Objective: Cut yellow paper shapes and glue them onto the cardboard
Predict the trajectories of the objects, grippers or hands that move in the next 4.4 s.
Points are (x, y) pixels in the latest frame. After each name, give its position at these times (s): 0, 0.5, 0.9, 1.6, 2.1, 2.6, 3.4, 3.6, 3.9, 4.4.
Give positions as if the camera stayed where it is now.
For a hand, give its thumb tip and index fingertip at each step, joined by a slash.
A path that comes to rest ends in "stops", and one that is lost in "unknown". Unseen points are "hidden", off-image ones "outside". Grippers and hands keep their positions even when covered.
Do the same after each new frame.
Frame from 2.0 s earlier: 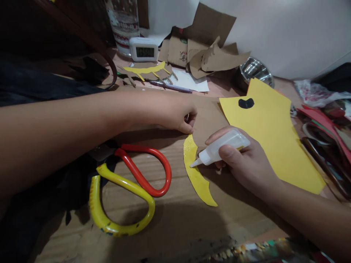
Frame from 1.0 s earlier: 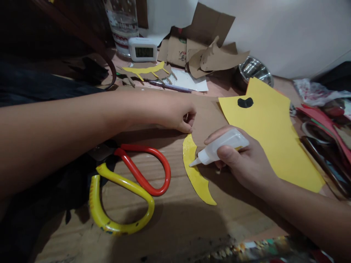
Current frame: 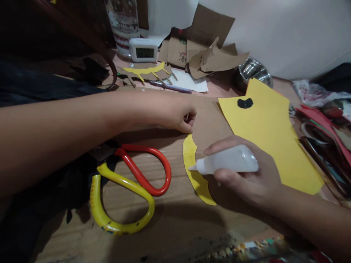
small white glue bottle: (227, 161) (236, 161) (226, 160) (226, 161) (228, 162) (234, 159) (242, 154) (243, 161) stops
right hand: (206, 171)/(209, 158) (213, 171)/(215, 159) (203, 170)/(209, 160) (207, 170)/(207, 158) (209, 176)/(207, 160) (214, 171)/(216, 160) (218, 164)/(220, 152) (217, 169)/(222, 162) (216, 172)/(224, 168) (216, 168)/(223, 166)

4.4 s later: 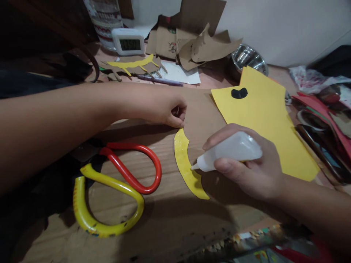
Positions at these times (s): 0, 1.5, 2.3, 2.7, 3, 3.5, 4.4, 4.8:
small white glue bottle: (229, 151) (229, 157) (241, 158) (230, 165) (263, 161) (252, 93) (228, 51) (216, 69)
right hand: (202, 162)/(212, 158) (204, 162)/(215, 165) (213, 164)/(225, 167) (204, 181)/(216, 176) (236, 181)/(238, 164) (240, 94)/(244, 93) (219, 52)/(215, 57) (207, 72)/(210, 71)

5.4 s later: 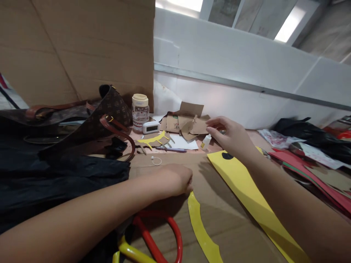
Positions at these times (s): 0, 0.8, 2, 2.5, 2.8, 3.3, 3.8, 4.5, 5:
curved yellow and black paper cutout: (199, 229) (199, 229) (199, 229) (199, 229) (199, 229) (199, 229) (199, 229) (207, 237) (205, 240)
small white glue cap with loop: (156, 161) (156, 161) hidden (214, 131) stops
right hand: (207, 127)/(207, 126) (166, 156)/(162, 153) (221, 122)/(214, 125) (210, 129)/(212, 130) (209, 130)/(211, 130) (219, 129)/(214, 126) (209, 195)/(202, 195) (208, 205)/(204, 203) (206, 210)/(202, 207)

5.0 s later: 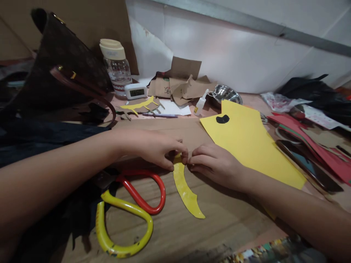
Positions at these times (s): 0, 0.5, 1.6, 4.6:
left hand: (171, 167)/(182, 165) (171, 170)/(188, 164) (170, 170)/(182, 166) (193, 155)/(207, 156)
right hand: (191, 167)/(188, 166) (198, 184)/(192, 186) (193, 178)/(189, 180) (210, 170)/(206, 178)

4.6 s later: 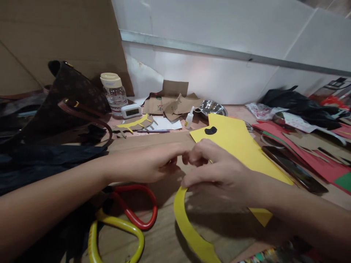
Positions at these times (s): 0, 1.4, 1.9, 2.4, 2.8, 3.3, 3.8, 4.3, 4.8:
curved yellow and black paper cutout: (188, 230) (250, 149) (185, 162) (185, 165) (185, 167) (185, 164) stops
yellow sheet with black patch: (238, 161) (207, 209) (207, 212) stops
left hand: (179, 167)/(191, 167) (165, 157)/(166, 154) (167, 142)/(169, 158) (175, 156)/(171, 162) (173, 162)/(169, 166) (175, 160)/(173, 162) (174, 155)/(174, 157) (173, 159)/(170, 164) (171, 159)/(168, 164)
right hand: (190, 179)/(187, 186) (219, 142)/(220, 147) (191, 156)/(198, 161) (190, 156)/(197, 162) (190, 156)/(197, 161) (191, 154)/(197, 159) (191, 152)/(196, 157) (190, 152)/(197, 157) (193, 155)/(200, 159)

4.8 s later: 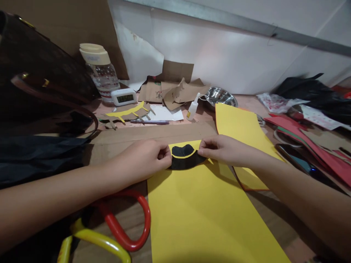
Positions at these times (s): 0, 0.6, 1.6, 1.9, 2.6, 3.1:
left hand: (169, 157)/(166, 163) (170, 156)/(165, 161) (168, 157)/(165, 161) (168, 157)/(165, 161) (176, 179)/(191, 170) (175, 187)/(192, 175)

